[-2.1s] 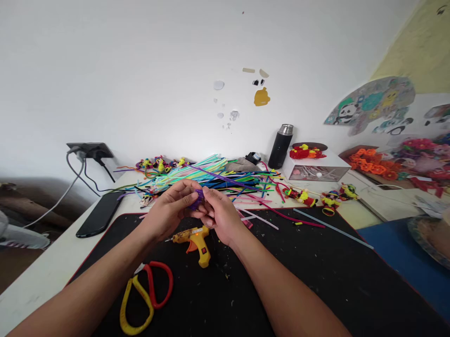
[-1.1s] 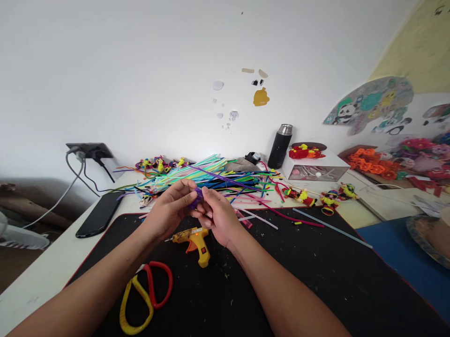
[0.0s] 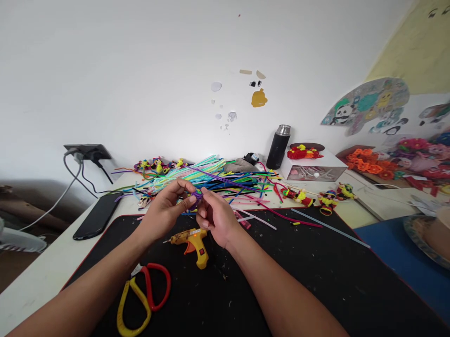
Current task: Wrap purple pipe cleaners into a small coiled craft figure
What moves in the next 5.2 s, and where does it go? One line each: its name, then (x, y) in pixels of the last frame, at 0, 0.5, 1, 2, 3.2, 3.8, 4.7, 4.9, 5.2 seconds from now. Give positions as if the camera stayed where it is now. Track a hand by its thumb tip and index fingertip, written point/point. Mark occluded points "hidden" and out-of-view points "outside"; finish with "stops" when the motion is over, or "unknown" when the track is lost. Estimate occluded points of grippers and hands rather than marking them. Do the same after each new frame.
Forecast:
left hand: (199, 197)/(195, 193) (192, 187)/(182, 185) (204, 200)/(196, 191) (196, 199)/(199, 204) (200, 201)/(201, 201) (202, 194)/(201, 201) (200, 199)/(197, 208) stops

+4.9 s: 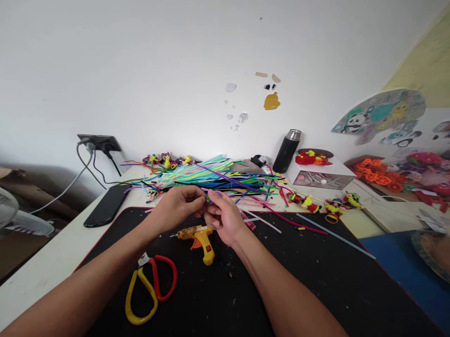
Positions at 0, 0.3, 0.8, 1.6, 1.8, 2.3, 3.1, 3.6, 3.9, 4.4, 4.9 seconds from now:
coiled purple pipe cleaner figure: (207, 198) (208, 199) (207, 200) (211, 198) (211, 197) (209, 190) (210, 188) (213, 189) (210, 190) (210, 190) (207, 187)
left hand: (211, 200)/(206, 206) (213, 199)/(206, 206) (212, 203)/(204, 205) (212, 201)/(213, 196) (210, 199)/(213, 196) (209, 188)/(204, 188) (208, 190)/(203, 186) (209, 191)/(207, 189) (213, 199)/(209, 189) (212, 201)/(212, 180) (210, 198)/(211, 181)
right hand: (207, 189)/(214, 202) (208, 189)/(211, 204) (207, 190)/(207, 209) (212, 185)/(213, 201) (213, 185)/(213, 200) (215, 183)/(215, 199) (217, 181)/(220, 196) (216, 182)/(218, 195) (214, 183)/(215, 194) (208, 188)/(213, 195) (212, 186)/(212, 196)

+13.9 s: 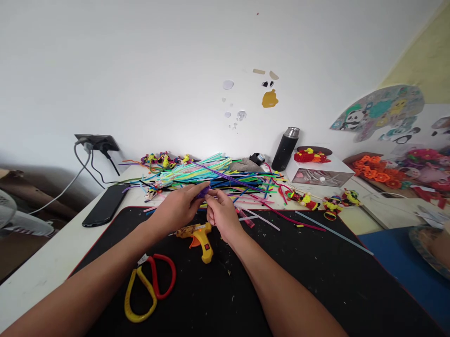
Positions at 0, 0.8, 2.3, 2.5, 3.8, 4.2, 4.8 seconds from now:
coiled purple pipe cleaner figure: (205, 191) (208, 193) (206, 192) (204, 196) (208, 198) (209, 199) (210, 191)
left hand: (201, 197)/(208, 183) (212, 202)/(216, 184) (211, 202)/(216, 186) (207, 206)/(215, 187) (208, 205)/(217, 185) (209, 206)/(219, 185) (212, 199)/(213, 179)
right hand: (204, 194)/(207, 195) (212, 183)/(217, 196) (211, 185)/(213, 197) (206, 187)/(208, 197) (213, 186)/(218, 197) (214, 188)/(218, 197) (216, 181)/(220, 198)

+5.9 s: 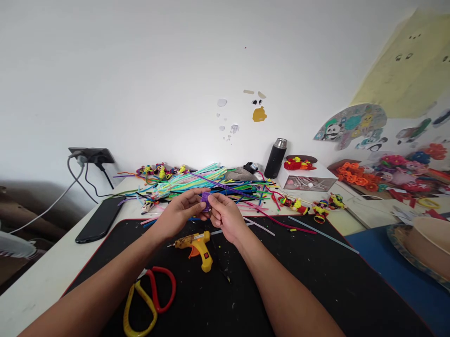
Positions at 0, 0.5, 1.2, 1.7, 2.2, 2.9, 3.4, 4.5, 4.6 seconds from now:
coiled purple pipe cleaner figure: (206, 200) (203, 198) (198, 193) stops
left hand: (208, 203)/(212, 193) (205, 197)/(206, 191) (199, 191)/(196, 188) (202, 194)/(195, 188) (200, 193)/(196, 192) (205, 196)/(195, 195) (202, 192)/(199, 187) (203, 197)/(201, 187) (203, 198)/(201, 188)
right hand: (208, 195)/(209, 201) (207, 196)/(204, 197) (212, 191)/(209, 201) (205, 196)/(206, 202) (207, 195)/(209, 207) (209, 194)/(209, 207) (211, 192)/(212, 210) (202, 200)/(203, 207) (202, 200)/(202, 207)

